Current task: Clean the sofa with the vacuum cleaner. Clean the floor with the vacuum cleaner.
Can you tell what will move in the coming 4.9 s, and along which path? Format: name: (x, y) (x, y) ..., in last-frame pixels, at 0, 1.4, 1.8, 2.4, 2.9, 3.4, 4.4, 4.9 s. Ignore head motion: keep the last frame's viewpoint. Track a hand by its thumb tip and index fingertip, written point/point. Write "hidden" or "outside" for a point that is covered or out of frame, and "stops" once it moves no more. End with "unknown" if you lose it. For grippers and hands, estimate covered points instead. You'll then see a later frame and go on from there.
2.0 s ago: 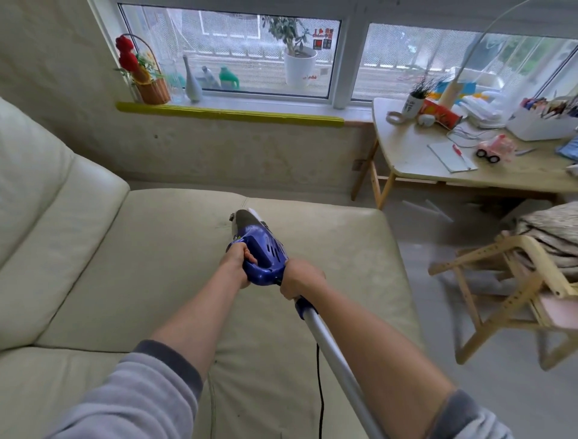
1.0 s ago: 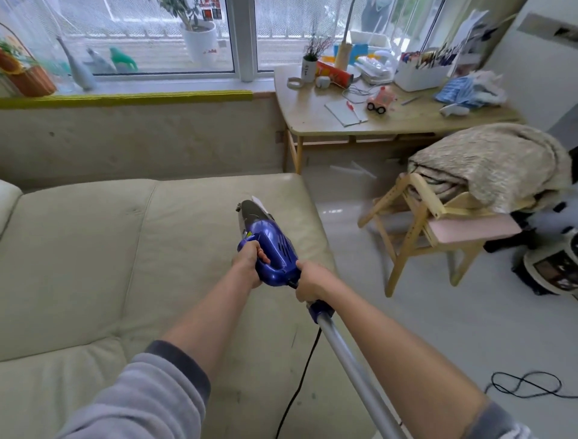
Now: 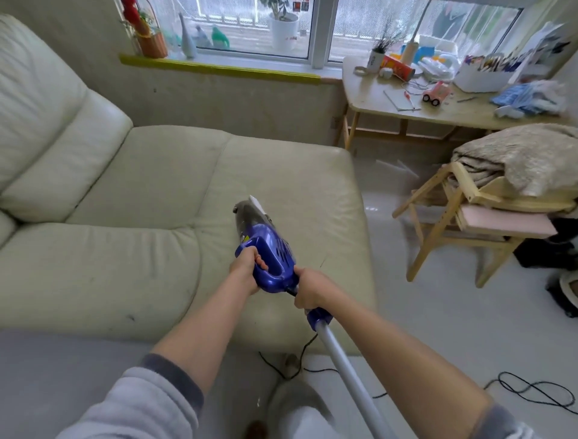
blue stick vacuum cleaner: (271, 255) (464, 370) (495, 351) outside outside outside outside outside
black power cord: (312, 370) (312, 370) (312, 370) (312, 370) outside outside outside outside
left hand: (259, 260)/(257, 257) (452, 375)/(462, 374) (483, 354)/(495, 356) outside outside outside outside outside
right hand: (302, 298)/(293, 285) outside/(489, 415) (530, 432)/(508, 399) outside outside outside outside outside

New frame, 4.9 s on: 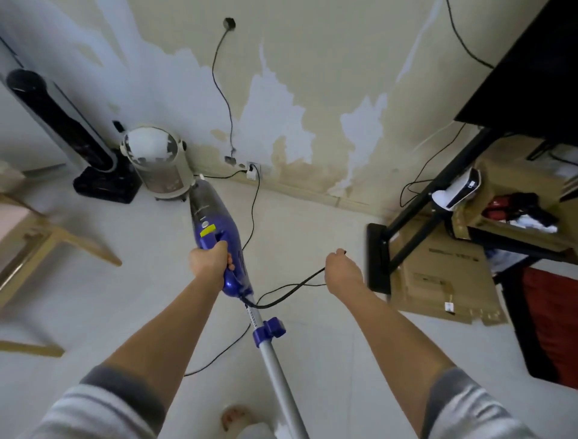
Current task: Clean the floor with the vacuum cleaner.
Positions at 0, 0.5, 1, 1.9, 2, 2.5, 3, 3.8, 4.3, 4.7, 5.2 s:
blue stick vacuum cleaner: (226, 249) (115, 332) outside outside outside outside outside outside outside outside outside
black power cord: (330, 266) outside stops
left hand: (224, 249)/(222, 252) (113, 338)/(118, 339) outside outside outside outside outside outside outside outside outside
right hand: (338, 275)/(334, 262) (171, 340)/(182, 351) outside outside outside outside outside outside outside outside outside

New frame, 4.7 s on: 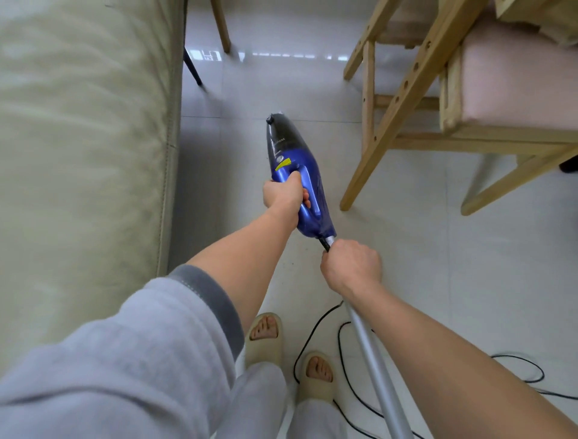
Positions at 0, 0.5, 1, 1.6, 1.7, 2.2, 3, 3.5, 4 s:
blue stick vacuum cleaner: (306, 188) (343, 198) (305, 197) (262, 209) (273, 212) (295, 227) (287, 208) (275, 148) (288, 119)
left hand: (295, 181)/(292, 185) (335, 186)/(327, 189) (296, 190)/(296, 191) (249, 203)/(245, 203) (259, 206)/(255, 204) (283, 224)/(283, 220) (275, 202)/(275, 200) (264, 150)/(267, 149) (276, 125)/(278, 121)
right hand: (335, 248)/(334, 249) (358, 260)/(356, 263) (323, 266)/(324, 266) (301, 280)/(295, 271) (309, 282)/(304, 272) (329, 303)/(322, 290) (327, 279)/(319, 261) (306, 210)/(299, 191) (309, 175)/(304, 161)

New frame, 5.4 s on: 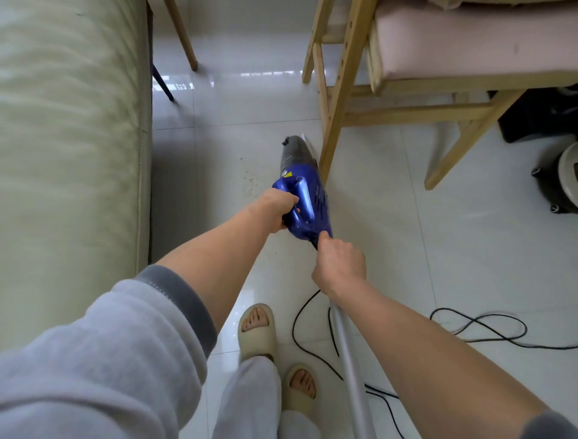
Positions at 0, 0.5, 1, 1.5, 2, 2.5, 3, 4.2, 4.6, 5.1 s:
blue stick vacuum cleaner: (305, 197) (276, 215) (224, 234) (247, 234) (296, 233) (273, 229) (276, 223) (278, 229) (307, 214) (327, 207)
left hand: (297, 202)/(291, 200) (270, 218)/(264, 217) (216, 246)/(215, 236) (236, 246)/(236, 234) (290, 237)/(284, 232) (261, 229)/(264, 235) (270, 223)/(272, 224) (273, 230)/(272, 234) (300, 214)/(301, 218) (316, 213)/(321, 213)
right hand: (330, 258)/(325, 240) (315, 266)/(306, 250) (272, 282)/(261, 265) (295, 287)/(284, 268) (338, 294)/(332, 276) (308, 290)/(300, 280) (310, 283)/(303, 273) (312, 288)/(309, 277) (333, 273)/(327, 262) (359, 263)/(352, 251)

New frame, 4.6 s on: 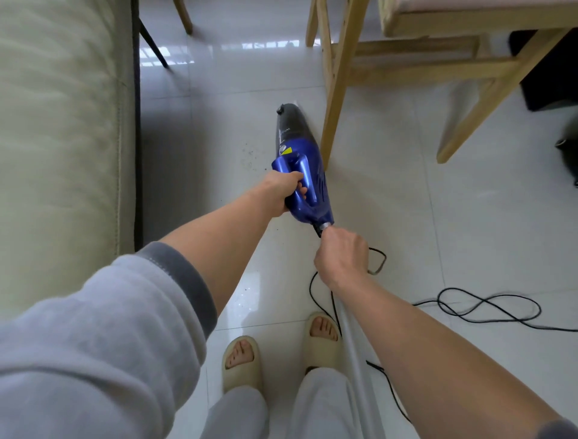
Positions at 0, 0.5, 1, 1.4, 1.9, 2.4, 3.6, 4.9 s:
blue stick vacuum cleaner: (306, 178) (328, 170) (270, 177) (233, 188) (234, 216) (237, 224) (232, 330) (250, 252)
left hand: (299, 179)/(300, 182) (316, 178)/(321, 177) (267, 190)/(271, 187) (236, 202)/(238, 195) (245, 229)/(246, 222) (243, 234)/(243, 234) (242, 335)/(246, 332) (259, 267)/(257, 259)
right hand: (334, 241)/(328, 231) (363, 231)/(355, 219) (333, 211)/(319, 207) (298, 194)/(291, 200) (306, 209)/(297, 214) (309, 217)/(302, 224) (309, 317)/(302, 319) (327, 268)/(315, 270)

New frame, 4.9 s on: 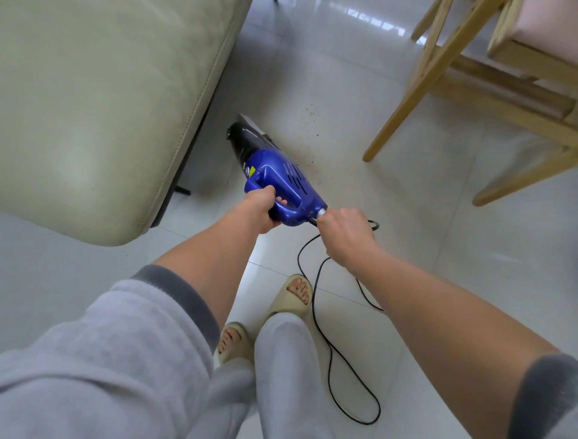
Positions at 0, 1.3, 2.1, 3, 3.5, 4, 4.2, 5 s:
blue stick vacuum cleaner: (281, 186) (236, 185) (256, 255) (275, 277) (278, 223) (275, 153) (276, 141) (302, 146)
left hand: (281, 200)/(282, 196) (237, 199)/(239, 198) (260, 264)/(262, 260) (277, 287)/(279, 286) (276, 232)/(280, 232) (268, 161)/(272, 161) (273, 150)/(275, 148) (306, 145)/(304, 144)
right hand: (336, 226)/(325, 224) (280, 231)/(273, 227) (320, 289)/(308, 282) (337, 317)/(325, 311) (329, 276)/(316, 267) (304, 216)/(299, 206) (298, 208)/(295, 200) (311, 215)/(311, 210)

